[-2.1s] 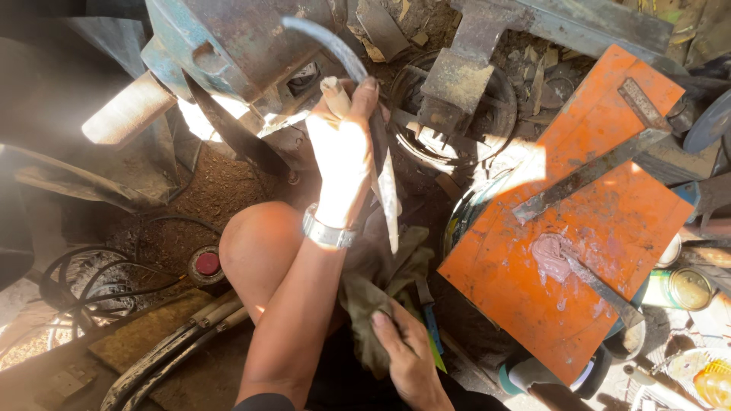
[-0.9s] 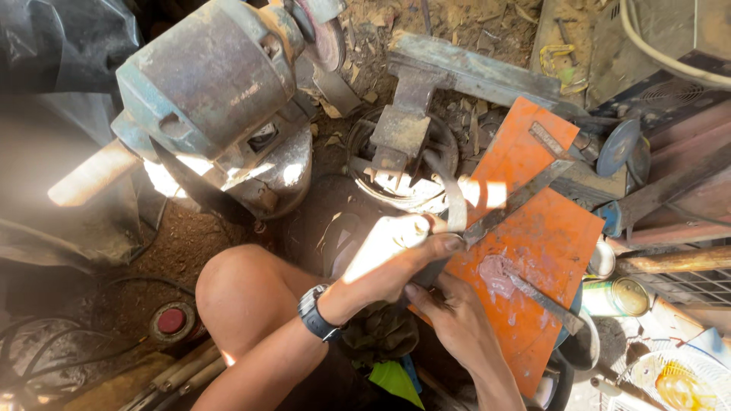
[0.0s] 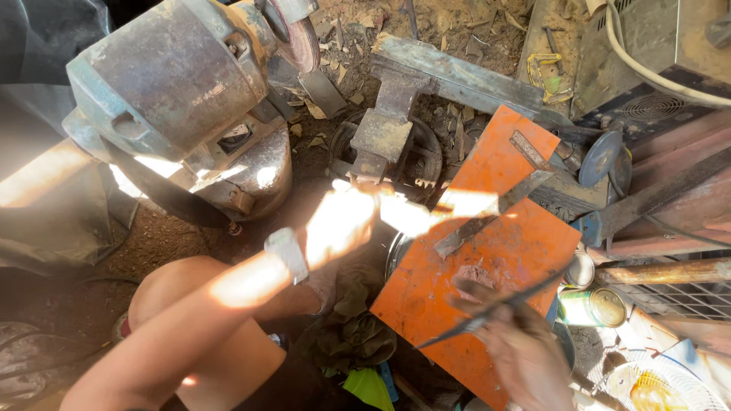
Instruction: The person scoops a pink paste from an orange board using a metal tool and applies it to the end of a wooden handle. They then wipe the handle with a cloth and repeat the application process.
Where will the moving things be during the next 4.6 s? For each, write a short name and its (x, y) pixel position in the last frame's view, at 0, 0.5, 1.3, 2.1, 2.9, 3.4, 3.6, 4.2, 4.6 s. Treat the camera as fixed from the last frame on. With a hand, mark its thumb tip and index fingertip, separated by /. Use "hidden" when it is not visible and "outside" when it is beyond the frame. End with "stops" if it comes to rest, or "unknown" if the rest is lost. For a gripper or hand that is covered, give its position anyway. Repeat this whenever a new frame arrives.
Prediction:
curved metal sickle blade: (505, 304) (597, 307) (515, 346) (462, 383) stops
pale wooden handle: (400, 212) (408, 35) (427, 111) (458, 274) (455, 262) (459, 266) (461, 266) (455, 259) (458, 258)
narrow metal spatula tool: (524, 310) (524, 310) (524, 310) (524, 310) (521, 310) (522, 315) (517, 314) (528, 325) (524, 314)
left hand: (386, 205)/(386, 186) (404, 63)/(397, 48) (423, 120)/(428, 100) (484, 300)/(497, 241) (470, 286)/(482, 281) (466, 284)/(479, 257) (469, 284)/(479, 260) (464, 276)/(470, 259) (472, 275)/(481, 246)
right hand: (497, 319)/(483, 310) (521, 360)/(510, 358) (478, 401)/(467, 398) (504, 387)/(507, 377) (529, 329)/(540, 318) (548, 350)/(532, 312) (540, 352)/(522, 313) (528, 346)/(524, 326) (526, 331)/(522, 318)

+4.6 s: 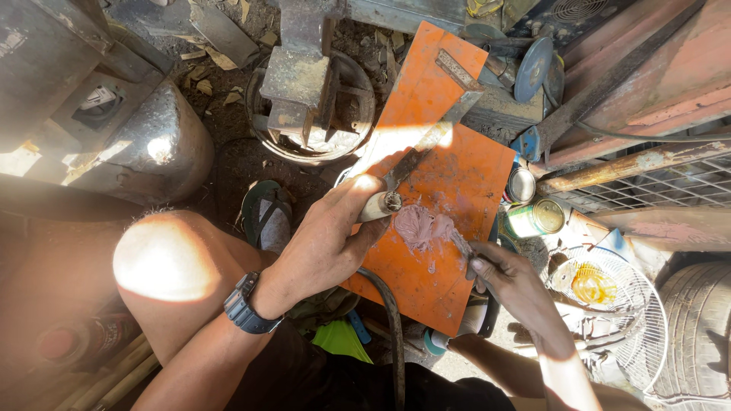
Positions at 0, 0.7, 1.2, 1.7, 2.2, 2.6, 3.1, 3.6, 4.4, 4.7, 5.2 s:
pale wooden handle: (370, 208) (382, 216) (366, 232) (386, 248) (363, 246) (364, 243) (362, 246) (362, 247) (368, 258) (371, 263) (391, 253)
narrow metal spatula tool: (466, 249) (492, 238) (500, 247) (464, 254) (483, 261) (506, 246) (496, 265) (503, 261) (502, 260) (502, 269) (515, 253)
left hand: (388, 224)/(392, 189) (405, 231)/(400, 206) (420, 243)/(418, 229) (440, 258)/(440, 247) (426, 247)/(420, 238) (422, 254)/(423, 237) (421, 252)/(419, 240) (419, 257)/(418, 241) (424, 265)/(431, 246) (429, 268)/(434, 245) (420, 263)/(427, 236)
right hand: (470, 265)/(467, 253) (492, 250)/(489, 237) (500, 263)/(492, 251) (466, 267)/(463, 251) (505, 273)/(490, 257) (514, 273)/(519, 238) (499, 281)/(508, 251) (510, 270)/(528, 251) (505, 271)/(524, 251) (507, 271)/(522, 256) (515, 271)/(527, 245)

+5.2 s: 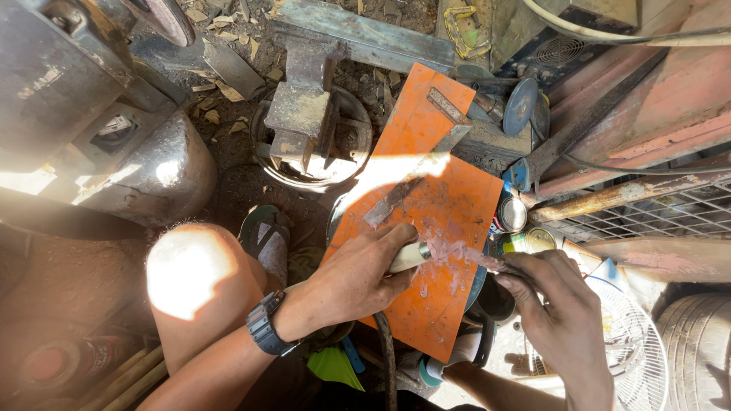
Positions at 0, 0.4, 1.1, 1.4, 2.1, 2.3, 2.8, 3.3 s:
pale wooden handle: (383, 265) (374, 275) (395, 250) (399, 248) (402, 239) (402, 235) (438, 221) (441, 240)
narrow metal spatula tool: (493, 264) (491, 272) (449, 268) (459, 286) stops
left hand: (409, 274)/(415, 249) (410, 279)/(416, 253) (413, 261)/(409, 237) (416, 258)/(413, 234) (421, 251)/(419, 228) (426, 248)/(415, 224) (462, 239)/(454, 209) (451, 259)/(446, 243)
right hand: (498, 283)/(508, 260) (498, 291)/(498, 267) (456, 270)/(462, 267) (512, 256)/(511, 260) (479, 292)/(481, 289) (490, 295)/(487, 295) (515, 274)/(506, 235) (470, 294)/(487, 235)

